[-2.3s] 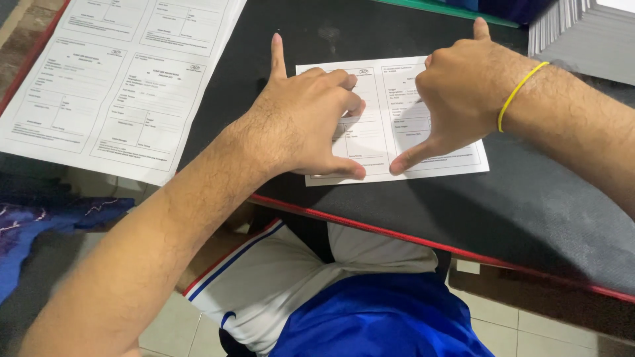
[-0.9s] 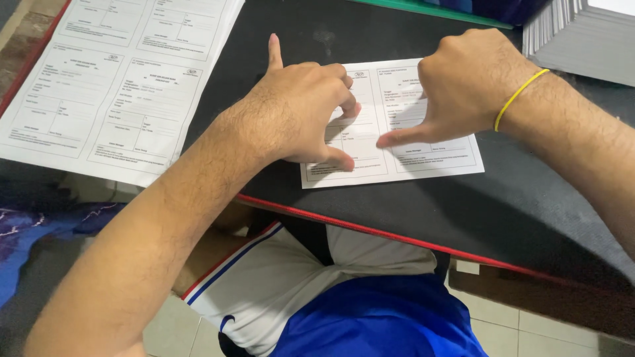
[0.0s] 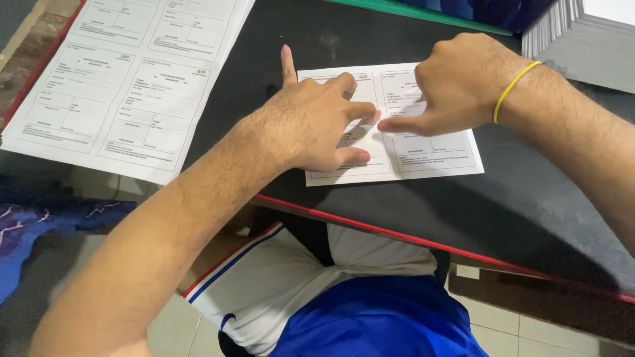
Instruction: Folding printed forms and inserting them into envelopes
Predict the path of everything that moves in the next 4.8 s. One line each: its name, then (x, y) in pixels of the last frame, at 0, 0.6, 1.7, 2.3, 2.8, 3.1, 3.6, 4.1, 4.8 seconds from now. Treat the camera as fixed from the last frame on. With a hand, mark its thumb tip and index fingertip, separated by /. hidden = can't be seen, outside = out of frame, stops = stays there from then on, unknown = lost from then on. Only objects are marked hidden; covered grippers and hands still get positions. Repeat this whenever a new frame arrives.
folded white printed form: (387, 123) (388, 119) (388, 121) (386, 121) (386, 121) (391, 120) (389, 110) (388, 105) (396, 99)
left hand: (371, 159)/(372, 120) (387, 151)/(376, 126) (343, 207)/(377, 116) (317, 190)/(365, 109) (316, 190)/(358, 96) (348, 159)/(341, 63) (334, 106)/(308, 55) (335, 102)/(328, 44) (323, 95)/(337, 35)
right hand: (383, 135)/(459, 112) (385, 177)/(453, 115) (387, 178)/(455, 119) (379, 184)/(447, 121) (473, 180)/(437, 90) (470, 176)/(437, 86) (453, 97)/(454, 51) (452, 96)/(449, 53) (456, 92)/(486, 8)

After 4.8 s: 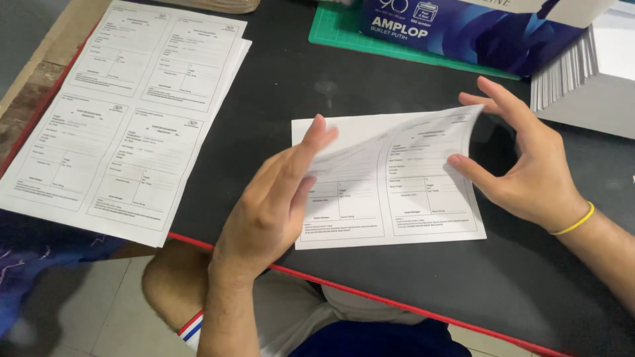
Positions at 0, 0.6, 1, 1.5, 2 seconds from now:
left hand: (307, 172)/(315, 130) (332, 210)/(344, 209) (437, 248)/(441, 202) (430, 225)/(434, 229) (425, 231)/(432, 230)
right hand: (452, 160)/(483, 80) (469, 173)/(476, 182) (478, 224)/(462, 198) (474, 214)/(460, 189) (473, 227)/(456, 191)

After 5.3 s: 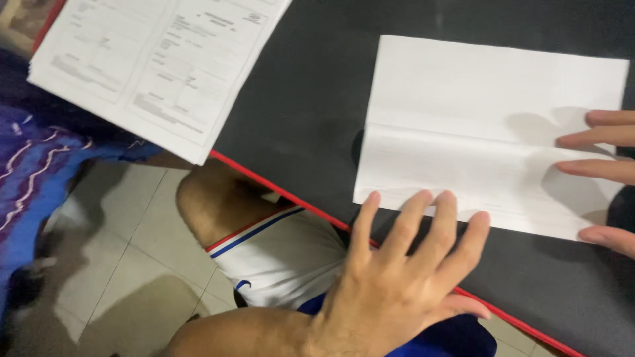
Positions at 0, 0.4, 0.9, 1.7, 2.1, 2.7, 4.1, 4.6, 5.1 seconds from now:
folded white printed form: (491, 137) (495, 143) (485, 148) stops
left hand: (495, 310)/(482, 216) (439, 220)/(467, 213) (427, 207)/(464, 222) (408, 203)/(468, 184) (397, 205)/(470, 186) (397, 202)/(467, 185) (425, 213)/(418, 139) (367, 198)/(374, 132) (368, 202)/(387, 148)

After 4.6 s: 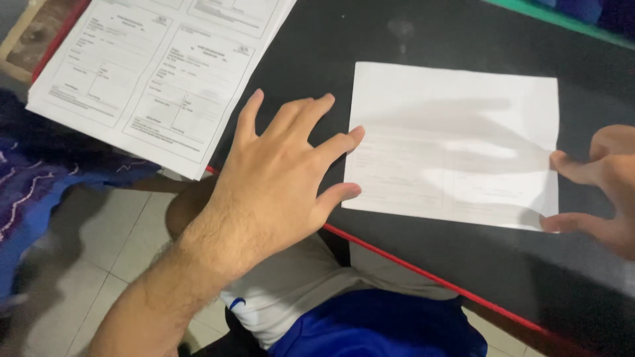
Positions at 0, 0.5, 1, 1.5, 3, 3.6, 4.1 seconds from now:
folded white printed form: (453, 145) (450, 138) (447, 138) (456, 139) (475, 147) (493, 183) (470, 157)
left hand: (355, 190)/(357, 132) (355, 193)/(369, 145) (353, 187)/(369, 141) (374, 177)/(375, 131) (402, 131)/(425, 72) (411, 229)/(425, 231) (458, 187)/(465, 157)
right hand: (547, 219)/(559, 146) (414, 210)/(394, 138) (477, 188)/(480, 150) (561, 174)/(561, 149) (572, 167)/outside (615, 233)/outside (569, 184)/(569, 192)

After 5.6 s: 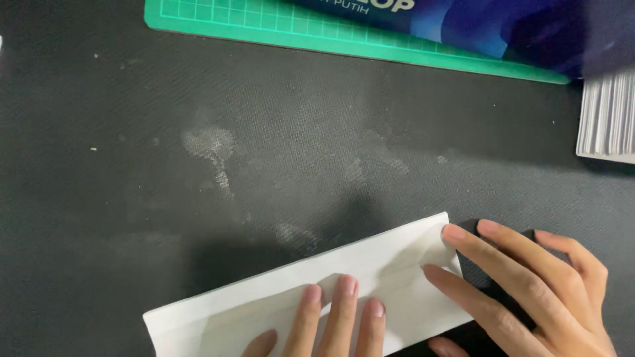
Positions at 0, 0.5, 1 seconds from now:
right hand: (442, 333)/(430, 269) (444, 333)/(423, 259) (436, 333)/(426, 258)

